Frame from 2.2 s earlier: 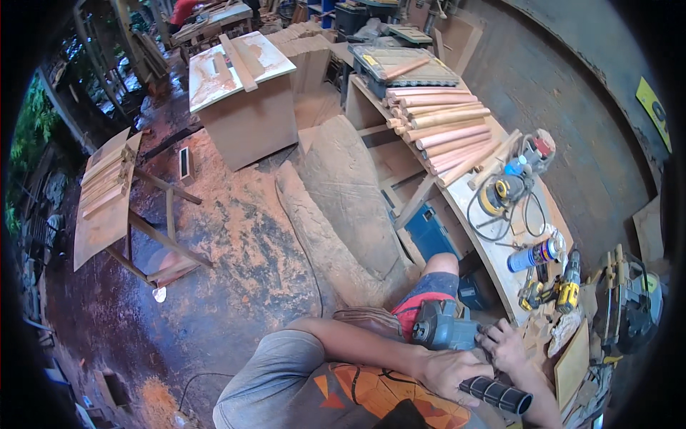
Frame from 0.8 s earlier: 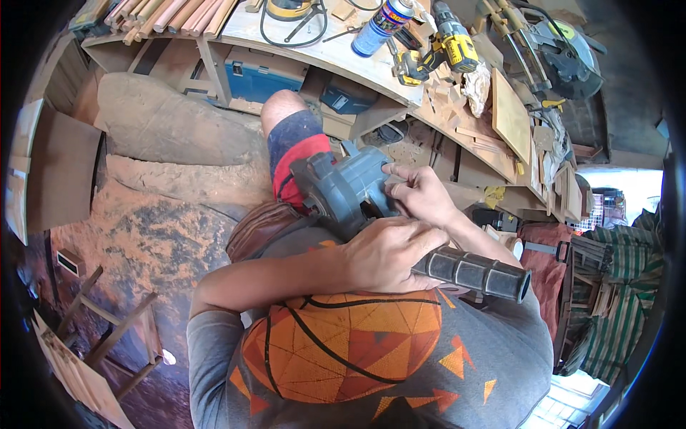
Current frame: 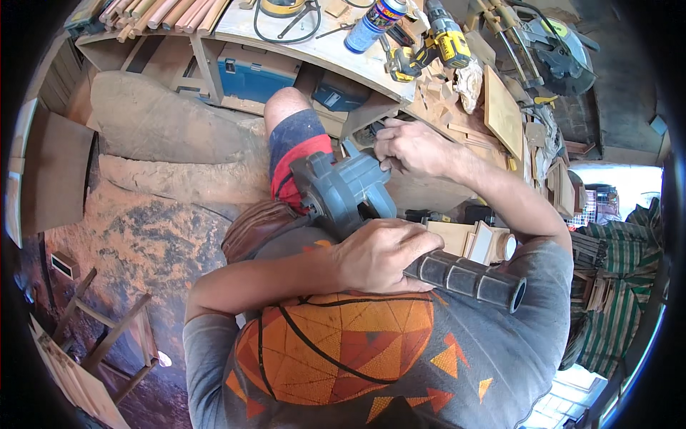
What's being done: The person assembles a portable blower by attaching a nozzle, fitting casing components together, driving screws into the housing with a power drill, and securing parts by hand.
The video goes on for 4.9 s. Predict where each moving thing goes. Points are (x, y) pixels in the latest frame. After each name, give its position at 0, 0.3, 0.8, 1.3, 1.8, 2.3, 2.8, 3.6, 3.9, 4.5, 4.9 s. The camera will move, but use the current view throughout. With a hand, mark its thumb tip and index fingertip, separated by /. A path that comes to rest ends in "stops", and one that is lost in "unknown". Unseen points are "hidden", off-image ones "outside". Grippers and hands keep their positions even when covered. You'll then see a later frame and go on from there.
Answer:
left hand: (428, 294)/(441, 242) (435, 278)/(443, 232) (431, 293)/(441, 245) (439, 273)/(447, 231) (434, 283)/(442, 239) (441, 278)/(446, 242) (430, 284)/(438, 237) (441, 278)/(448, 245) (440, 278)/(446, 240) (434, 284)/(444, 250) (439, 288)/(447, 245)
right hand: (387, 165)/(391, 159) (377, 162)/(387, 170) (394, 166)/(394, 157) (381, 160)/(392, 164) (400, 164)/(397, 157) (389, 167)/(397, 163) (396, 157)/(406, 160) (392, 173)/(403, 165) (391, 165)/(402, 173) (399, 168)/(396, 166) (394, 170)/(402, 180)

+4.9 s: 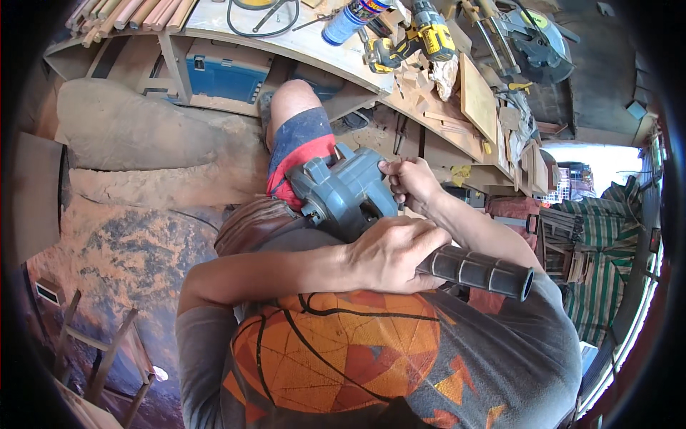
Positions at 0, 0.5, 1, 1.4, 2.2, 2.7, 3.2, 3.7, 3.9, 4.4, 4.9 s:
grey-blue electric blower with black nozzle: (347, 197) (350, 202) (351, 195) (353, 198) (353, 204) (350, 172) (250, 190) (156, 231) (185, 254) (186, 285) (247, 277)
black power cord with plug: (193, 214) (193, 214) (193, 214) (193, 214) (193, 214) (193, 214) (193, 214) (193, 214) (193, 214) (299, 201) (297, 259)
left hand: (440, 281)/(447, 241) (432, 280)/(441, 251) (441, 274)/(450, 236) (435, 277)/(445, 246) (434, 281)/(450, 250) (348, 188)/(337, 154) (187, 129)/(187, 111) (98, 164)/(99, 160) (140, 195)/(140, 194) (144, 252)/(144, 249) (226, 263)/(226, 241)
right hand: (380, 164)/(388, 174) (389, 169)/(387, 159) (379, 165)/(388, 173) (391, 164)/(394, 156) (394, 176)/(402, 173) (404, 147)/(401, 157) (345, 235)/(338, 238) (295, 247)/(294, 248) (285, 233)/(284, 233) (269, 210)/(267, 211) (316, 257)/(312, 256)

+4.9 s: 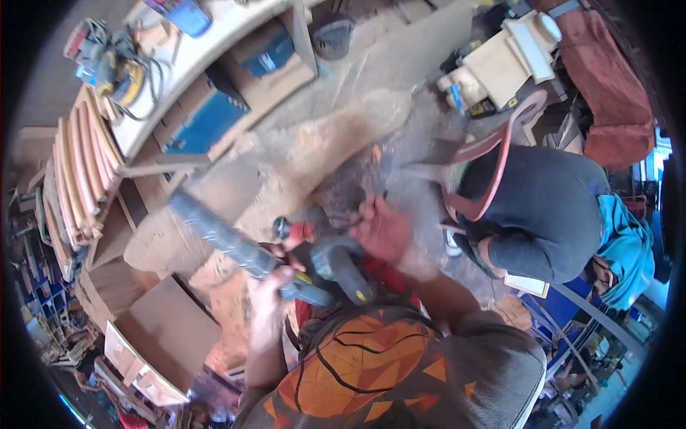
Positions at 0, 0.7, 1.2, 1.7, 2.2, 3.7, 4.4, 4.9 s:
grey-blue electric blower with black nozzle: (319, 272) (354, 274) outside hidden hidden hidden hidden hidden
black power cord with plug: (359, 218) (526, 102) (607, 39) hidden hidden (657, 240) hidden hidden
left hand: (288, 276)/(277, 257) (378, 285)/(415, 218) outside unknown
right hand: (387, 195)/(379, 200) (395, 255)/(456, 187) unknown

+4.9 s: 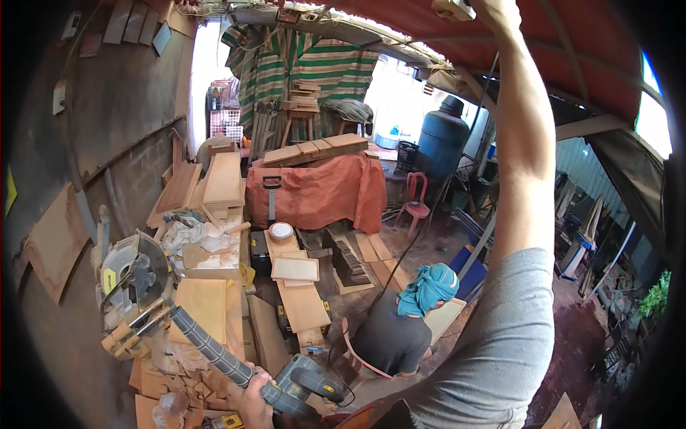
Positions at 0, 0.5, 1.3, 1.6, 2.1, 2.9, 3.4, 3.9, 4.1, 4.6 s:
grey-blue electric blower with black nozzle: (300, 390) (269, 394) outside outside outside outside outside (338, 428) (337, 427) (345, 425)
black power cord with plug: (472, 129) (379, 394) stops
left hand: (260, 369)/(255, 366) (203, 411)/(192, 397) outside outside outside outside outside outside outside outside
right hand: outside (345, 236)/(300, 193) outside outside (401, 425)/(387, 427) (387, 426)/outside outside (313, 426)/(313, 425) (312, 424)/(309, 423) (316, 423)/(315, 426)

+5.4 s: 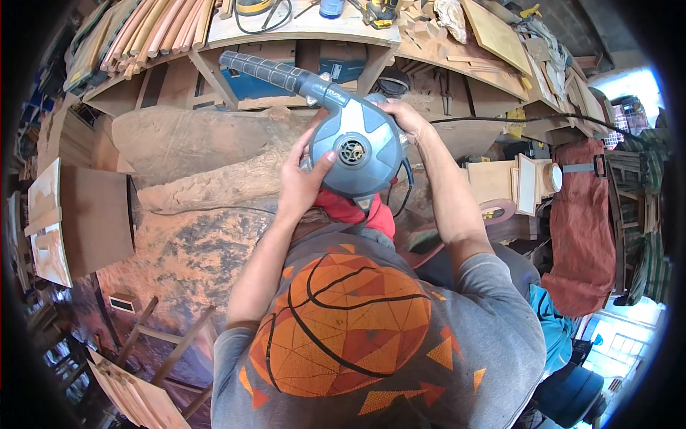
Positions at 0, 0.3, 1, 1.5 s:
grey-blue electric blower with black nozzle: (356, 145) (353, 146) (342, 147) (335, 137)
left hand: (335, 155)/(317, 131) (326, 153)/(310, 134) (315, 156)/(302, 141) (305, 140)/(296, 131)
right hand: (372, 105)/(362, 109) (370, 105)/(360, 108) (366, 115)/(353, 109) (358, 112)/(346, 104)

